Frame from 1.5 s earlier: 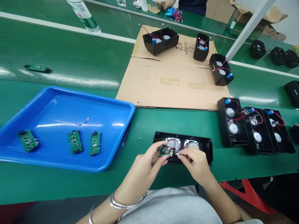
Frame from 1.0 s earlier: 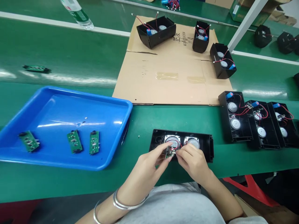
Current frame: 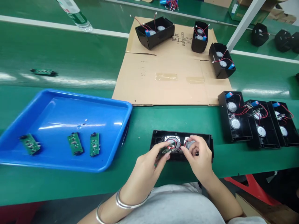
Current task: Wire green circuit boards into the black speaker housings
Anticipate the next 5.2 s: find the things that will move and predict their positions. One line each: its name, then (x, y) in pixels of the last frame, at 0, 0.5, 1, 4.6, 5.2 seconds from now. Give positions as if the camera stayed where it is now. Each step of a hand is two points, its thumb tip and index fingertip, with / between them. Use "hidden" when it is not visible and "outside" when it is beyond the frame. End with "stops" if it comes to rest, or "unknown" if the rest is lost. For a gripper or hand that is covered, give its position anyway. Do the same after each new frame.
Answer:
black speaker housing: (221, 60) (221, 60) (221, 60) (219, 66) (171, 132)
left hand: (168, 153)/(171, 144) (168, 150)/(168, 141) (171, 153)/(174, 144) (213, 80)/(212, 77) (147, 139)/(141, 144)
right hand: (184, 146)/(186, 141) (179, 149)/(175, 151) (179, 149)/(176, 153) unknown

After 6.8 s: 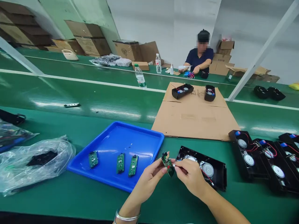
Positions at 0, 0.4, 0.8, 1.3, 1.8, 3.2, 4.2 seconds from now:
green circuit board: (168, 164) (166, 162) (165, 164) (169, 162) (172, 179) (194, 162) (191, 161)
left hand: (168, 167)/(172, 155) (166, 165)/(166, 158) (167, 167)/(167, 162) (170, 165)/(169, 166) (172, 181)/(172, 168) (192, 166)/(191, 157) (191, 166)/(195, 159)
right hand: (177, 166)/(171, 171) (175, 166)/(171, 172) (173, 165)/(173, 175) (174, 161)/(173, 172) (209, 166)/(199, 169) (198, 165)/(195, 170) (197, 165)/(195, 170)

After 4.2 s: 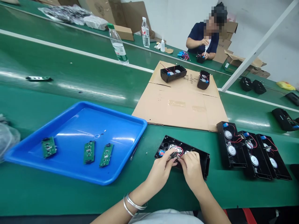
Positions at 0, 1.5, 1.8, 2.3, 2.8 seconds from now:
right hand: (180, 157)/(178, 161) (185, 161)/(179, 162) (184, 158)/(180, 160) (183, 159)/(180, 165) (181, 157)/(181, 155)

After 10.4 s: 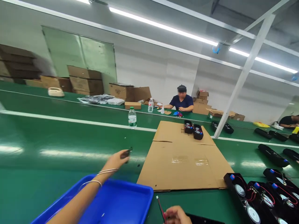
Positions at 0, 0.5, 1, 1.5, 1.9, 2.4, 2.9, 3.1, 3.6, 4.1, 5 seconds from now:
right hand: (198, 210)/(192, 200) outside outside outside outside outside/(209, 222) outside outside outside outside outside

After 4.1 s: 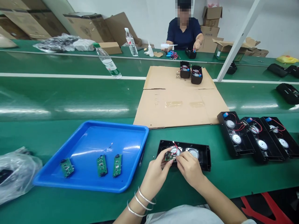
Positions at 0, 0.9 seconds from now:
left hand: (173, 160)/(175, 149) (171, 163)/(178, 155)

